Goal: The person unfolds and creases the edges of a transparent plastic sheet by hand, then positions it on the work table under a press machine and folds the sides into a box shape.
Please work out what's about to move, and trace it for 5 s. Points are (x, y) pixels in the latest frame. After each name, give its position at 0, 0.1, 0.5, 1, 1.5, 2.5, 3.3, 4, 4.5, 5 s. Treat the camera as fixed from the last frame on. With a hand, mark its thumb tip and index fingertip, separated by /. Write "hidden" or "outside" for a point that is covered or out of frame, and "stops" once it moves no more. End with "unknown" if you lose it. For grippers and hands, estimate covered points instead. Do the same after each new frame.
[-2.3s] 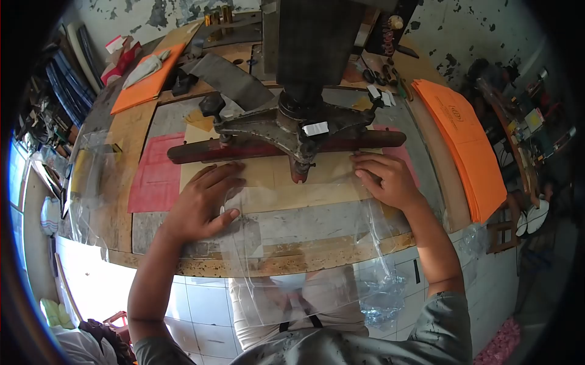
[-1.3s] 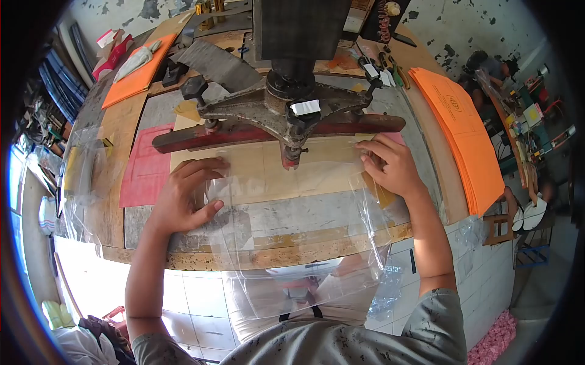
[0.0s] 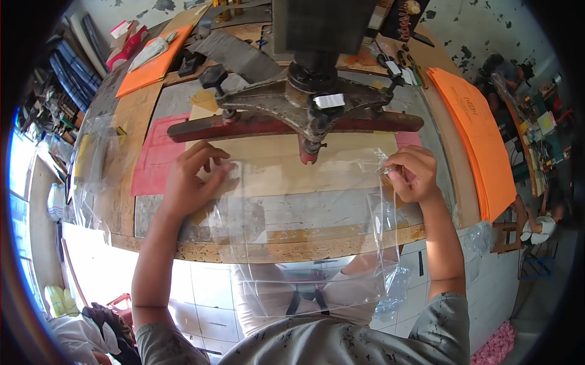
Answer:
transparent plastic sheet: (309, 233) (309, 233) (313, 240) (298, 258) (300, 261) (302, 264) (306, 263) stops
left hand: (228, 170)/(225, 157) (234, 179)/(230, 159) (236, 192)/(231, 166) (216, 206)/(210, 190) (219, 224)/(202, 198) (223, 228)/(214, 210) (222, 230)/(218, 213) (223, 230)/(218, 205) (223, 230)/(219, 206) (230, 228)/(225, 207)
right hand: (391, 170)/(392, 166) (392, 167)/(393, 165) (385, 158)/(389, 157) (387, 196)/(392, 188) (393, 202)/(396, 196) (390, 202)/(394, 196) (394, 200)/(397, 194) (394, 200)/(397, 194) (394, 200)/(397, 195) (398, 204)/(401, 196)

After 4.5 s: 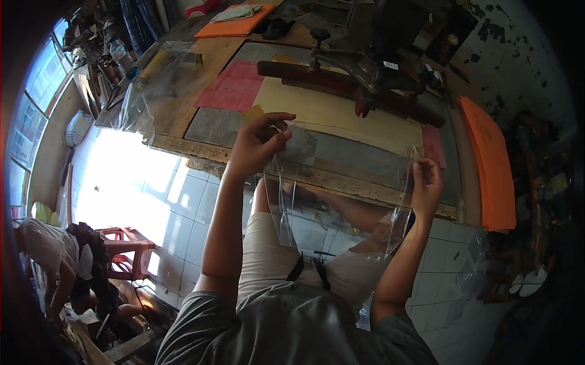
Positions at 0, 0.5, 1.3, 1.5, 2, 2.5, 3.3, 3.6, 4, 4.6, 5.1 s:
transparent plastic sheet: (343, 191) (342, 189) (346, 190) (347, 191) (348, 188) (353, 194) (360, 197) stops
left hand: (289, 135)/(290, 119) (293, 138)/(293, 123) (289, 131)/(291, 124) (291, 134)/(293, 129) (296, 137)/(290, 138) (328, 155)/(326, 141) (366, 169)/(361, 163) (376, 168)/(372, 164) (379, 172)/(376, 166) (369, 167)/(365, 165) (364, 176)/(357, 169)
right hand: (416, 164)/(418, 162) (419, 165)/(422, 162) (416, 165)/(420, 162) (415, 167)/(419, 163) (411, 173)/(422, 171) (410, 180)/(423, 179) stops

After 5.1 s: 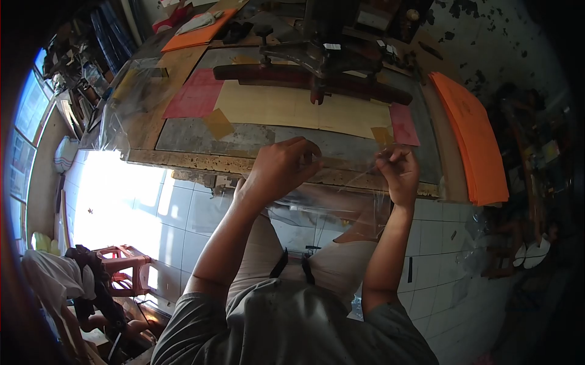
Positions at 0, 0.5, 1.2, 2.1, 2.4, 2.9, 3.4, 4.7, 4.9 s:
left hand: (320, 162)/(314, 156) (313, 152)/(310, 151) (331, 155)/(323, 152) (368, 151)/(364, 146) (354, 154)/(348, 150) (305, 156)/(301, 153) (317, 156)/(312, 154) (326, 152)/(316, 152) (332, 154)/(321, 152)

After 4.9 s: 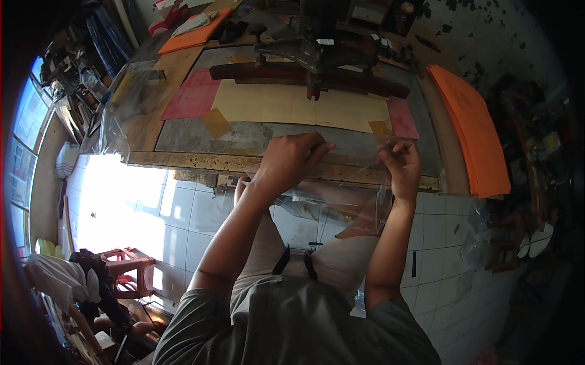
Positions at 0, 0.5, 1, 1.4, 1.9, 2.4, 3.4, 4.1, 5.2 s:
left hand: (329, 149)/(319, 148) (332, 149)/(320, 149) (312, 153)/(301, 157) (307, 153)/(298, 153) (276, 142)/(273, 142) (259, 128)/(258, 136) (255, 128)/(257, 125) (258, 131)/(262, 124) (303, 144)/(313, 136)
right hand: (383, 153)/(394, 149) (381, 154)/(392, 151) (382, 153)/(394, 150) (384, 153)/(395, 151) (390, 146)/(399, 145) (389, 143)/(400, 144) (393, 139)/(401, 139) (390, 139)/(398, 139) (387, 143)/(395, 140)

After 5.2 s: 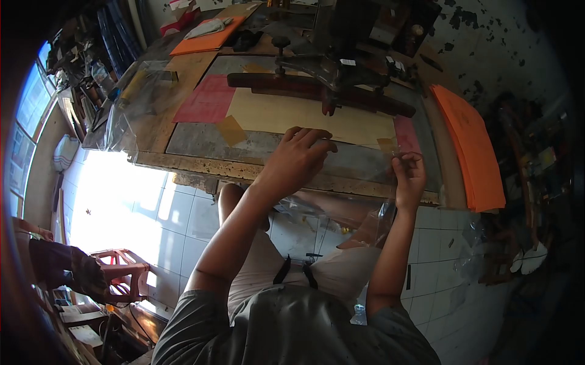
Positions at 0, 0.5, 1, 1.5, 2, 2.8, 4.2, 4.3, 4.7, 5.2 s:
left hand: (320, 157)/(331, 150) (316, 165)/(337, 150) (322, 160)/(334, 147) (330, 160)/(331, 154) (336, 163)/(348, 151) (341, 164)/(341, 158) (364, 157)/(364, 153) (364, 157)/(363, 153) (327, 163)/(322, 159) (289, 136)/(287, 136)

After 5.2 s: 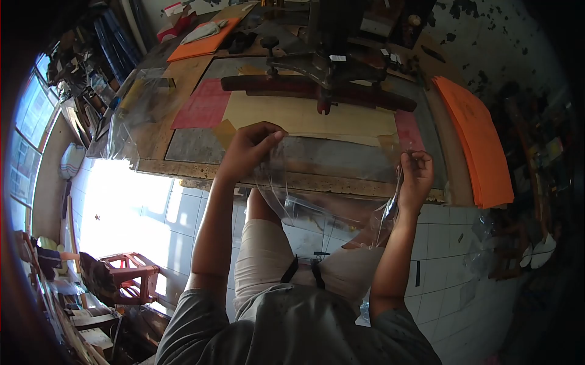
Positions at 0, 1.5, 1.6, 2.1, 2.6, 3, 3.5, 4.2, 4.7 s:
transparent plastic sheet: (333, 184) (329, 179) (329, 179) (329, 178) (329, 176) stops
left hand: (282, 139)/(281, 138) (272, 139)/(281, 137) (270, 140)/(281, 139) (274, 144)/(278, 142) (265, 130)/(273, 128) (271, 138)/(273, 123) (274, 143)/(273, 128) (275, 139)/(269, 122) (276, 140)/(266, 125)

